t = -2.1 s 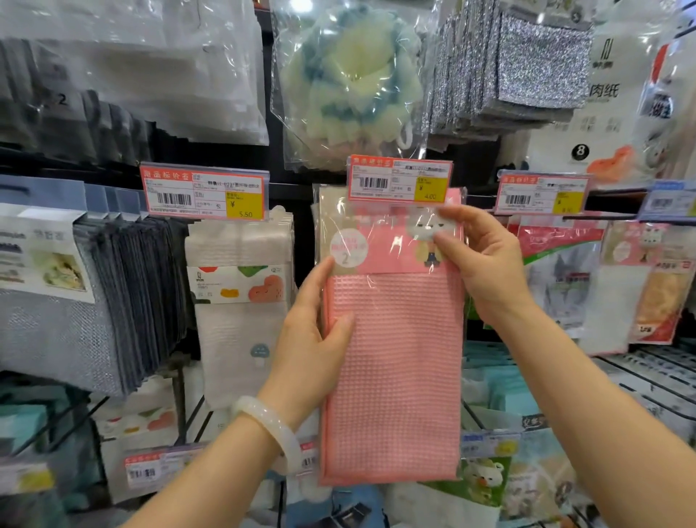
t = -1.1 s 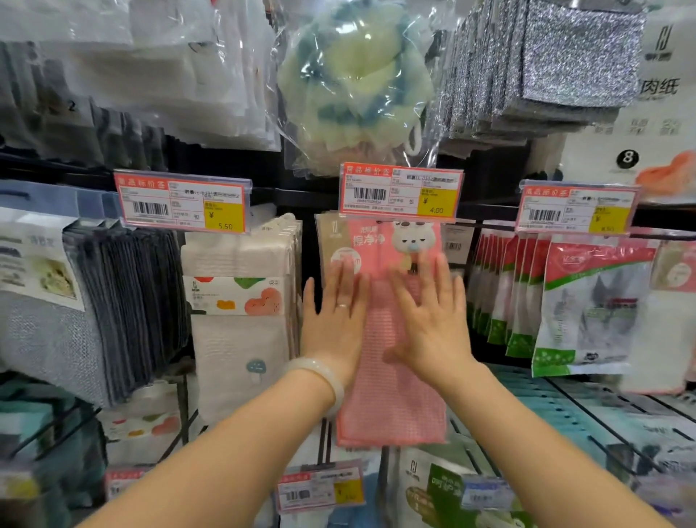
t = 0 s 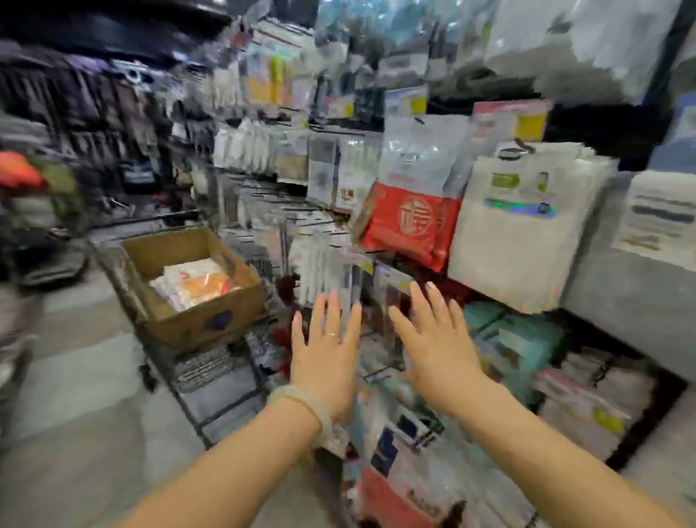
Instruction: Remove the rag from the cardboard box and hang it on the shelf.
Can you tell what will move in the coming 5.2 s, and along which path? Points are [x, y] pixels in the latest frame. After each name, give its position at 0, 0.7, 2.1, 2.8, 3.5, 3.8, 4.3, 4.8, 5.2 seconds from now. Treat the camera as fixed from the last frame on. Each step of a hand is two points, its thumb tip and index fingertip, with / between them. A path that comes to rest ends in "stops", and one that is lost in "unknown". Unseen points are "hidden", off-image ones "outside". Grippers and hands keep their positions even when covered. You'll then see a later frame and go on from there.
pink rag pack with bear label: hidden [192, 276] [202, 310] [204, 312] [199, 305] [200, 296] [193, 255] [215, 215] [260, 264]
left hand: [359, 363]/[356, 294] [187, 318]/[170, 279] [197, 312]/[185, 323] [199, 321]/[192, 325] [195, 318]/[191, 320] [198, 300]/[198, 296] [192, 260]/[192, 256] [206, 214]/[214, 210] [268, 260]/[278, 260]
right hand: [400, 352]/[388, 295] [230, 303]/[225, 274] [211, 311]/[214, 296] [216, 312]/[216, 297] [216, 303]/[201, 298] [214, 292]/[205, 293] [207, 238]/[208, 222] [217, 203]/[240, 211] [285, 261]/[302, 256]

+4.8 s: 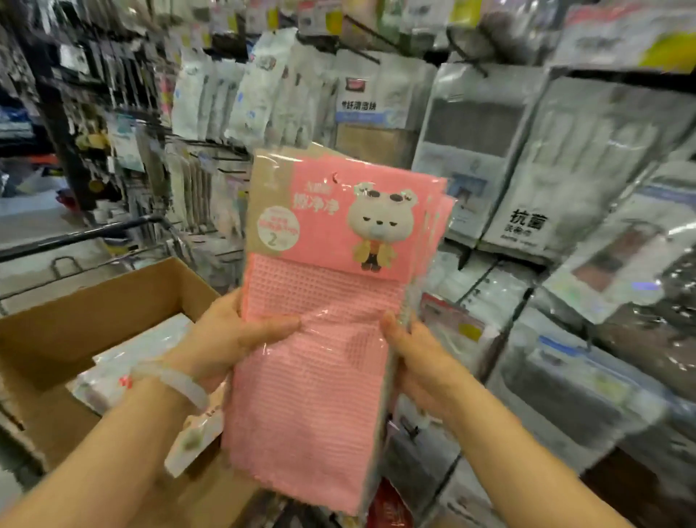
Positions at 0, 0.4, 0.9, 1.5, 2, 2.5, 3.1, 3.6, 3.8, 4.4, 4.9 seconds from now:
left hand: [297, 328]/[295, 296] outside unknown
right hand: [375, 327]/[366, 293] outside unknown

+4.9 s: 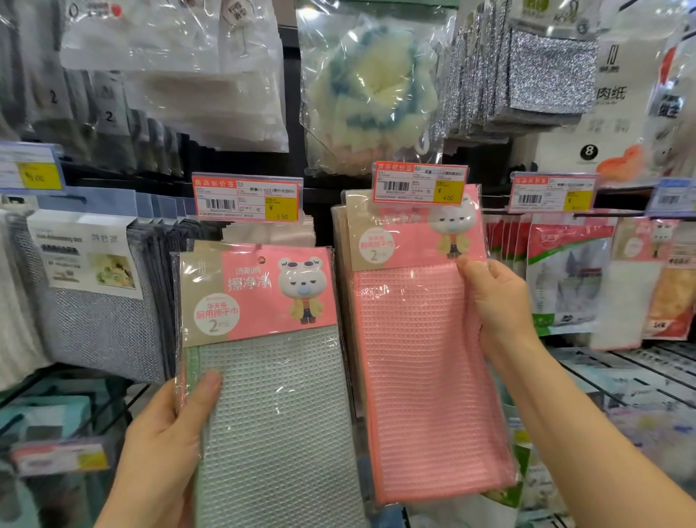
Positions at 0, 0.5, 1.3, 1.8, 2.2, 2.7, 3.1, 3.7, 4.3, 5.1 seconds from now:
pink rag pack with bear label: [426, 343] [404, 327] [407, 306] [408, 279] [408, 279] hidden hidden hidden hidden hidden
green rag pack with bear label: [272, 401] [259, 404] [285, 405] [322, 401] [363, 410] [411, 349] [432, 347] [420, 342] [429, 331] [423, 339]
pink rag pack with bear label: hidden hidden hidden hidden [269, 387] [287, 387] [290, 392] [282, 390] stops
left hand: [215, 370]/[220, 368] [198, 378]/[206, 372] [225, 383]/[231, 373] [276, 382]/[279, 374] [274, 368]/[277, 366] [262, 366]/[269, 367] [243, 373]/[251, 370] [232, 370]/[237, 370] [235, 370]/[241, 373] [239, 378]/[239, 376]
right hand: [456, 259]/[456, 269] [430, 256]/[429, 275] [381, 374]/[379, 302] [359, 341]/[380, 337] [390, 329]/[396, 323] [455, 246]/[461, 229] [453, 235]/[461, 217] [444, 238]/[452, 219] [444, 243]/[462, 215] [437, 247]/[457, 213]

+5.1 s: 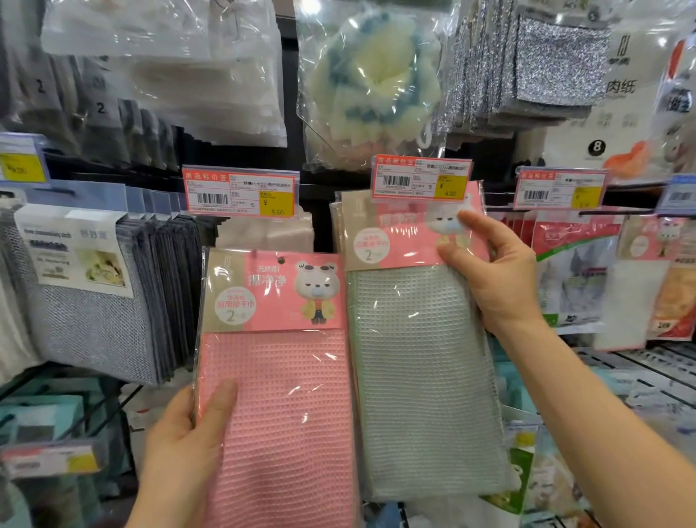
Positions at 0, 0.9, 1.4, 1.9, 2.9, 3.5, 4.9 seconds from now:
green rag pack with bear label: [424, 340] [397, 312] [410, 297] [410, 297] hidden hidden hidden
pink rag pack with bear label: [277, 397] [277, 398] [310, 397] [368, 379] [422, 349] [401, 321] hidden
pink rag pack with bear label: hidden hidden hidden [263, 413] [286, 413] [283, 417] [416, 345]
left hand: [233, 380]/[233, 377] [232, 387]/[234, 379] [269, 384]/[263, 375] [243, 372]/[253, 373] [229, 377]/[239, 373] [220, 385]/[228, 381] [367, 326]/[377, 321]
right hand: [439, 244]/[461, 210] [401, 264]/[418, 227] [344, 337]/[362, 320] [414, 307]/[424, 289] [454, 260]/[472, 216] [428, 263]/[442, 217] [452, 282]/[471, 210]

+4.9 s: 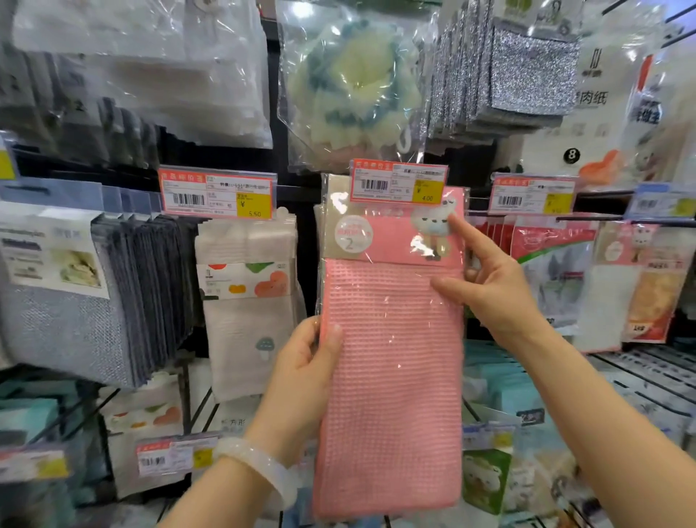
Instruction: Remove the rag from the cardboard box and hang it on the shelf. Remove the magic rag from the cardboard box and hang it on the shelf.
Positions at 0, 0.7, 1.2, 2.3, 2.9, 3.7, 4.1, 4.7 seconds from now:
pink rag pack with bear label: [391, 346] [417, 354] [421, 320] [372, 321] stops
left hand: [343, 328]/[354, 322] [364, 342]/[373, 339] [395, 354]/[344, 297] [178, 431]/[107, 382] unknown
right hand: [429, 285]/[447, 214] [435, 283]/[442, 213] [421, 267]/[427, 203] [181, 431]/[183, 354] unknown

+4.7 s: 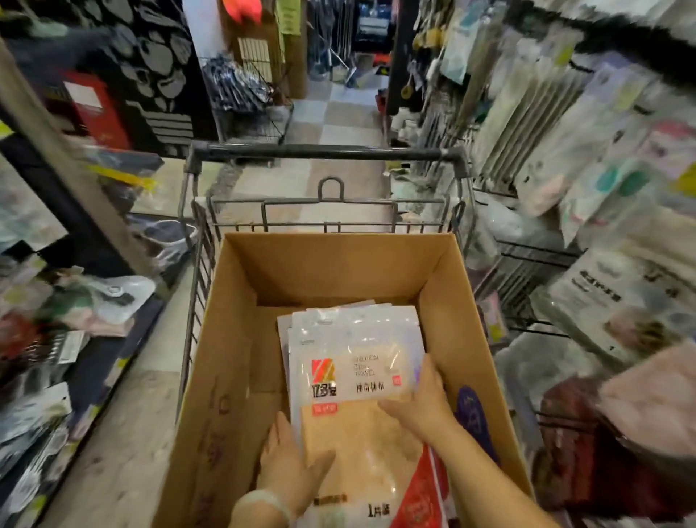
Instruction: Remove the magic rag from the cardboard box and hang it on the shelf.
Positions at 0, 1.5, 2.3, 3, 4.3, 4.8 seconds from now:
left hand: [332, 441]/[274, 408] [329, 425]/[319, 392] unknown
right hand: [377, 402]/[421, 357] [383, 405]/[393, 373] unknown

